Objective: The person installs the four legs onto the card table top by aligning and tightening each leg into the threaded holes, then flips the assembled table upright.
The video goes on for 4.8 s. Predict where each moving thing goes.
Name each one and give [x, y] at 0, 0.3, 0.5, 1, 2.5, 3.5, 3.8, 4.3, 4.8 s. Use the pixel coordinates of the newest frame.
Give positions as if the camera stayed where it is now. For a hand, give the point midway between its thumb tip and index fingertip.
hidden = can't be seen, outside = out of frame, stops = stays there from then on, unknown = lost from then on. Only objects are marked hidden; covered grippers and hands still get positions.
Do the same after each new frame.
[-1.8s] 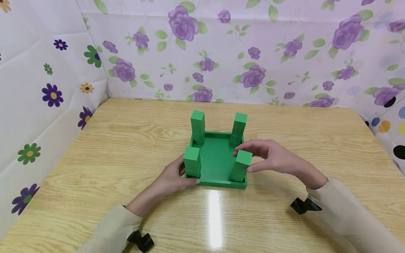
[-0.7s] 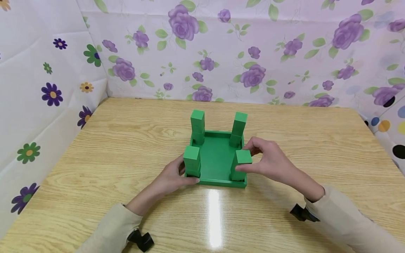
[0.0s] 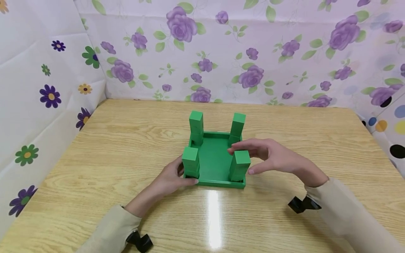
green toy table top with attached legs: [214, 160] [214, 160] [214, 160] [214, 160] [215, 159] [215, 158] [215, 159] [217, 157] [218, 147]
green square table leg: [240, 166] [239, 166] [240, 166] [240, 166] [239, 165] [239, 165] [239, 166] [241, 161] [242, 132]
left hand: [194, 164] [195, 164] [194, 165] [194, 165] [193, 171] [191, 167] [191, 170] [191, 166] [188, 152]
right hand: [237, 158] [235, 159] [235, 159] [235, 159] [243, 164] [234, 171] [233, 171] [234, 171] [243, 152]

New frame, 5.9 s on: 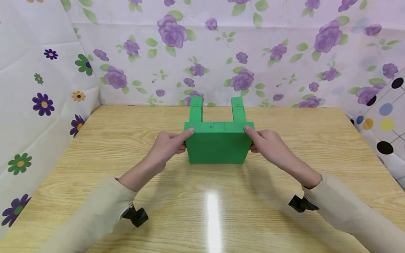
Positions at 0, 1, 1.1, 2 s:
green toy table top with attached legs: [218, 144] [219, 145] [219, 145] [222, 133]
green square table leg: [239, 110] [239, 110] [239, 110] [240, 97]
right hand: [243, 135] [242, 141] [242, 140] [248, 124]

